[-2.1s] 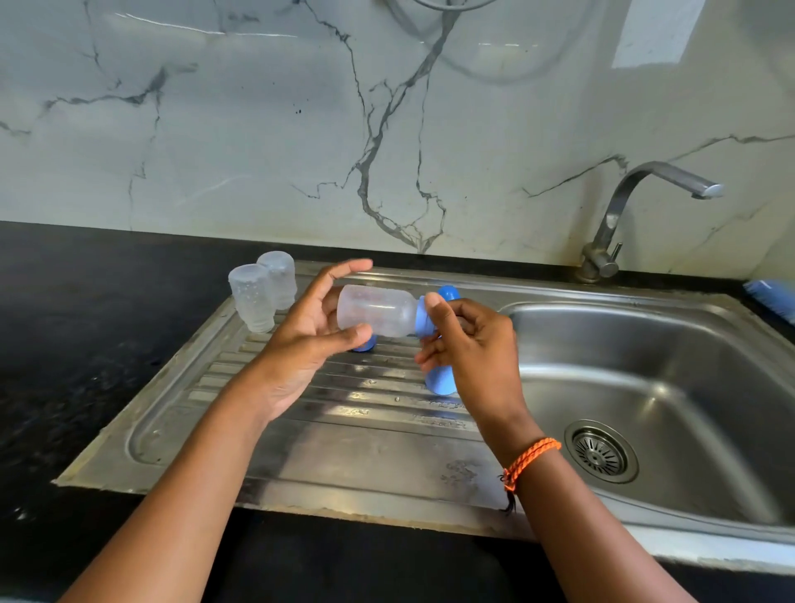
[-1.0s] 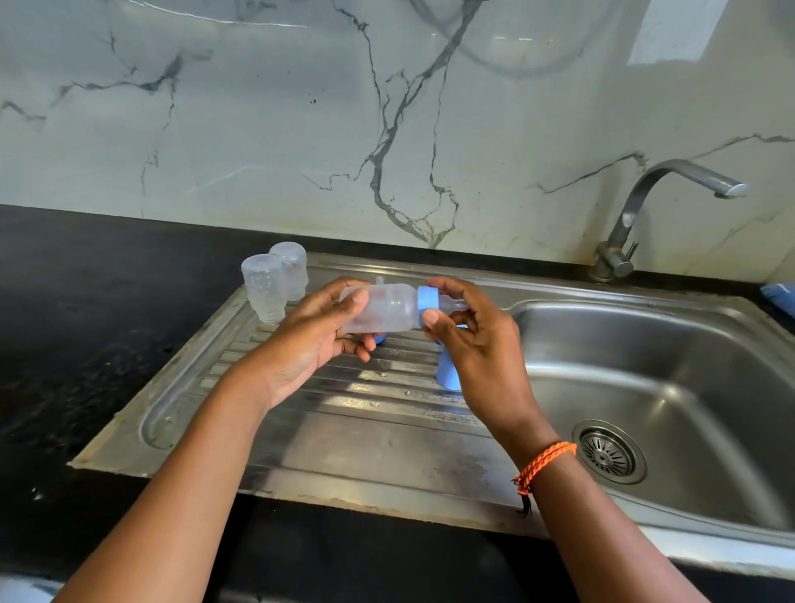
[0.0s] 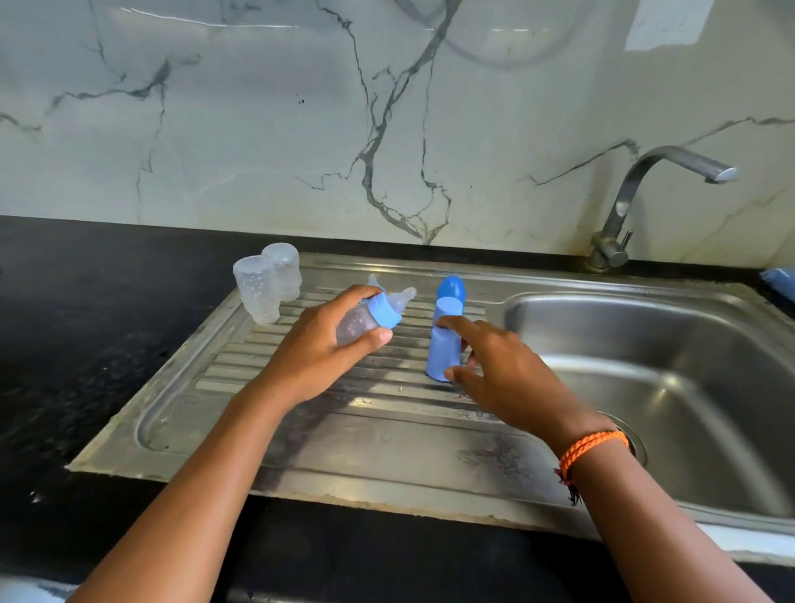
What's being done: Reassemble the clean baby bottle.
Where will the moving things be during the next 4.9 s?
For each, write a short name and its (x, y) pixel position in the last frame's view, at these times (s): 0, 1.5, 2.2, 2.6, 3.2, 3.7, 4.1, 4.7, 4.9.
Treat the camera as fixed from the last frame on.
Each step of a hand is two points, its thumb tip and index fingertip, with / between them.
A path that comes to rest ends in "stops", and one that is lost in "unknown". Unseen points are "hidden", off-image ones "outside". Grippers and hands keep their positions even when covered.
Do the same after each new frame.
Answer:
clear wide baby bottle: (355, 323) (367, 337) (368, 335) (380, 348) (336, 327) (158, 320) (139, 318) stops
light blue nipple ring: (386, 310) (392, 331) (390, 328) (401, 341) hidden hidden hidden hidden hidden
light blue cylindrical cap: (443, 354) (424, 325) (422, 321) (431, 336) (347, 256) (117, 270) (116, 264) stops
left hand: (386, 330)/(380, 292) (409, 351)/(406, 311) (412, 350)/(408, 307) (429, 368)/(423, 314) (346, 307)/(341, 275) (151, 307)/(145, 288) (150, 305)/(86, 292) (268, 281)/(231, 234) (281, 297)/(257, 255)
right hand: (448, 369)/(438, 321) (440, 325)/(437, 298) (442, 333)/(439, 301) (450, 309)/(470, 364) (358, 338)/(356, 299) (186, 336)/(189, 305) (177, 342)/(170, 328) (342, 300)/(338, 284) (359, 331)/(346, 315)

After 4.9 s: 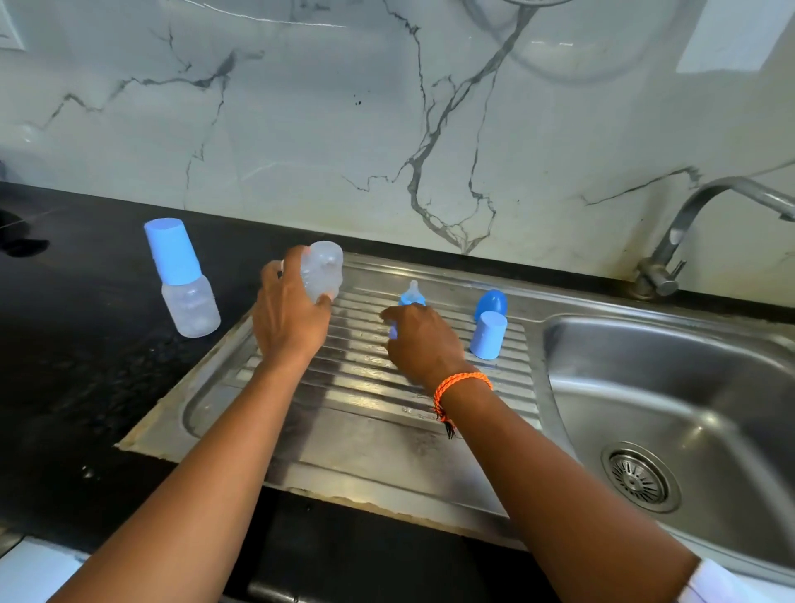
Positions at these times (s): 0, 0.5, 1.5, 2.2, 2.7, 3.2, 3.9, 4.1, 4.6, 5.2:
clear slim baby bottle: (304, 276) (408, 280) (453, 306) (465, 306) (464, 315) (452, 314) (424, 315) (414, 309) (414, 310) (428, 296)
light blue nipple ring: (395, 329) (460, 299) (494, 317) (503, 320) (501, 326) (493, 316) (457, 312) (445, 305) (446, 306) (461, 306)
light blue cylindrical cap: (488, 334) (488, 334) (488, 334) (488, 334) (488, 334) (488, 334) (488, 334) (493, 338) (510, 312) (504, 316)
left hand: (326, 296)/(307, 252) (409, 246)/(402, 252) (438, 303)/(439, 268) (443, 324)/(445, 273) (444, 324)/(451, 279) (435, 281)/(447, 311) (428, 297)/(436, 295) (416, 292)/(423, 289) (418, 286)/(419, 295) (433, 311)/(421, 260)
right hand: (400, 337)/(387, 320) (462, 305)/(464, 283) (491, 332)/(507, 298) (514, 310)/(509, 313) (515, 311)/(506, 325) (492, 339)/(504, 301) (504, 354)/(514, 286) (492, 357)/(484, 309) (516, 327)/(528, 294) (526, 309)/(513, 314)

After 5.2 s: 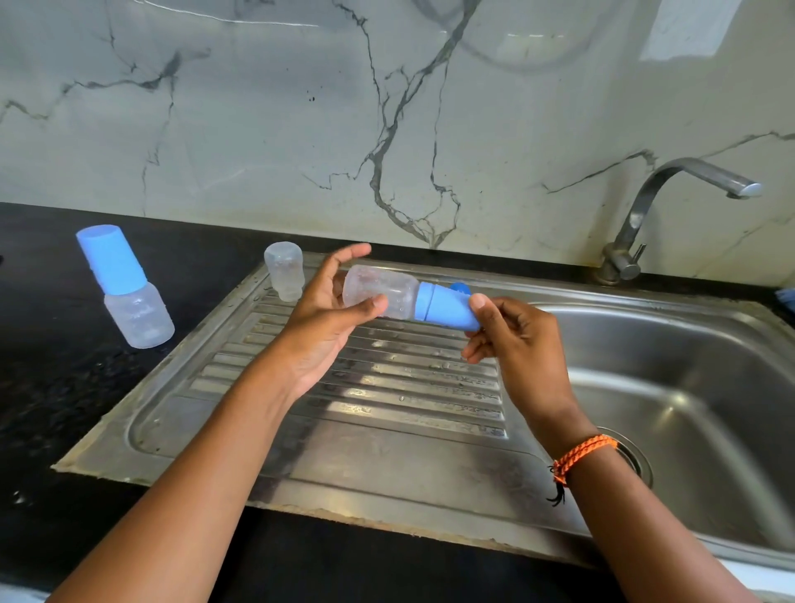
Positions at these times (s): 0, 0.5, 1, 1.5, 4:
clear slim baby bottle: (380, 292) (381, 293) (393, 294) (405, 328) (195, 279)
light blue cylindrical cap: (452, 308) (448, 306) (461, 309) (455, 288) (177, 228)
left hand: (385, 307)/(373, 256) (362, 274)/(370, 266) (379, 303)/(367, 273) (430, 342)/(421, 296) (251, 306)/(271, 295)
right hand: (479, 300)/(468, 306) (460, 324)/(470, 288) (487, 300)/(474, 313) (454, 308)/(477, 270) (235, 261)/(244, 251)

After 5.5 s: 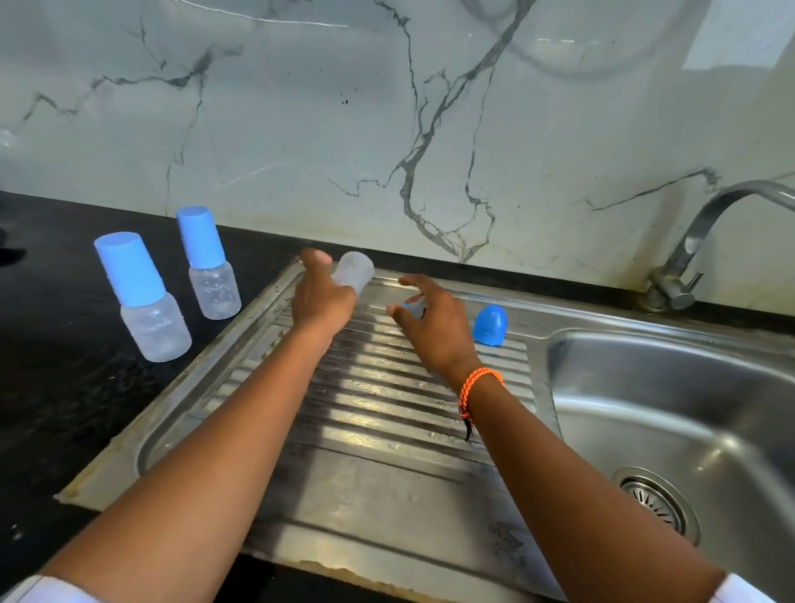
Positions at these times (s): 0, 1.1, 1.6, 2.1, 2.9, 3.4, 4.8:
small baby bottle with cartoon print: (350, 276) (417, 316) (407, 335) (429, 309) (425, 313) (409, 321) (419, 326)
bright blue nipple ring: (411, 310) (465, 326) (448, 327) (468, 317) (464, 318) (453, 325) (457, 334)
left hand: (355, 282)/(330, 257) (400, 298)/(403, 294) (376, 278)/(393, 352) (405, 297)/(414, 278) (399, 301)/(402, 281) (394, 288)/(404, 315) (418, 293)/(414, 301)
right hand: (391, 303)/(402, 278) (454, 335)/(471, 303) (444, 348)/(449, 302) (460, 330)/(475, 296) (460, 328)/(474, 297) (446, 343)/(459, 300) (464, 311)/(461, 324)

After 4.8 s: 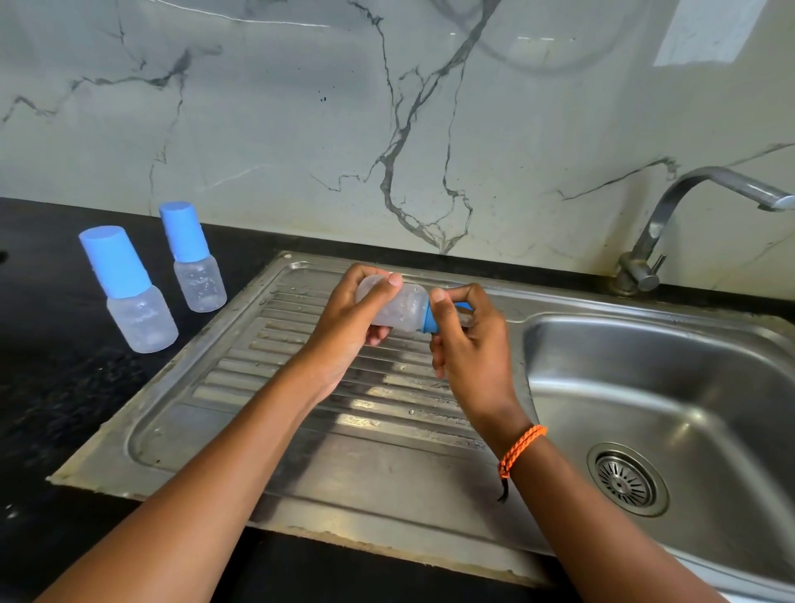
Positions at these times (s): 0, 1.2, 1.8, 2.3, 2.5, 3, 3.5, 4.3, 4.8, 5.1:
small baby bottle with cartoon print: (393, 305) (350, 295) (357, 301) (378, 312) (395, 296) (399, 295) (378, 309) (396, 301) (401, 337) (400, 344)
bright blue nipple ring: (431, 313) (389, 289) (394, 302) hidden hidden hidden hidden hidden hidden hidden
dark blue dome cap: (465, 307) (460, 311) (444, 310) (432, 318) (448, 313) (456, 307) (437, 310) (463, 304) (448, 300) (441, 301)
left hand: (394, 277)/(392, 286) (351, 270)/(353, 284) (349, 257)/(367, 297) (381, 273)/(386, 312) (393, 306)/(394, 282) (382, 304)/(388, 268) (365, 270)/(388, 321) (391, 319)/(398, 282) (420, 342)/(406, 319) (435, 316)/(436, 301)
right hand: (437, 292)/(435, 305) (457, 314)/(457, 294) (440, 337)/(453, 294) (430, 338)/(439, 296) (449, 317)/(458, 299) (451, 318)/(465, 289) (435, 334)/(442, 290) (457, 312)/(464, 287) (459, 310)/(475, 271) (457, 306)/(464, 287)

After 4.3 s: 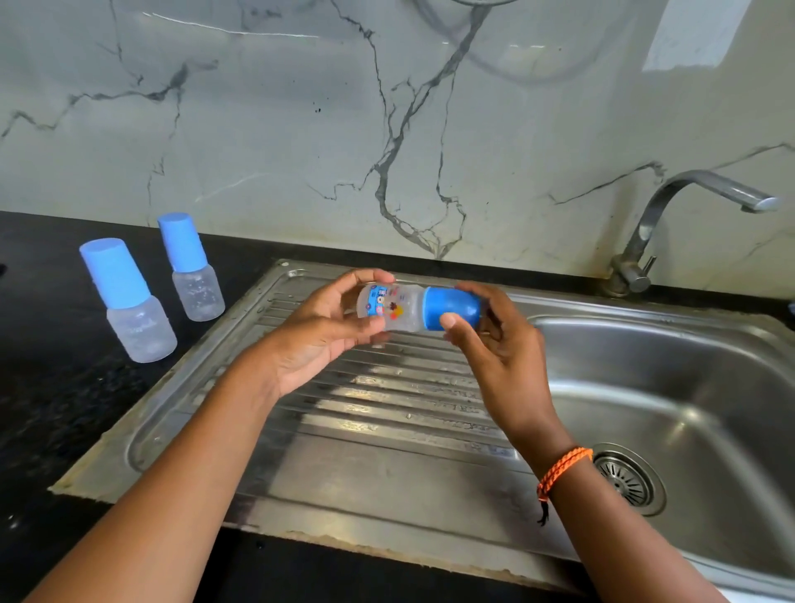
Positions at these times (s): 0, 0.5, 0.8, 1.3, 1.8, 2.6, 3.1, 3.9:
small baby bottle with cartoon print: (391, 307) (397, 342) (395, 349) (385, 346) (378, 341) (281, 253) (246, 266) (238, 266)
dark blue dome cap: (452, 310) (442, 305) (436, 306) (428, 313) (418, 300) (287, 208) (243, 228) (231, 228)
left hand: (386, 325)/(393, 288) (415, 346)/(401, 325) (429, 322)/(430, 306) (424, 327)/(417, 322) (381, 289)/(398, 302) (278, 297)/(289, 291) (288, 305)/(291, 313) (289, 301)/(286, 305)
right hand: (450, 317)/(457, 292) (452, 315)/(467, 277) (450, 311)/(457, 292) (449, 312)/(450, 301) (422, 321)/(433, 279) (275, 248)/(300, 218) (241, 266)/(258, 234) (236, 269)/(251, 247)

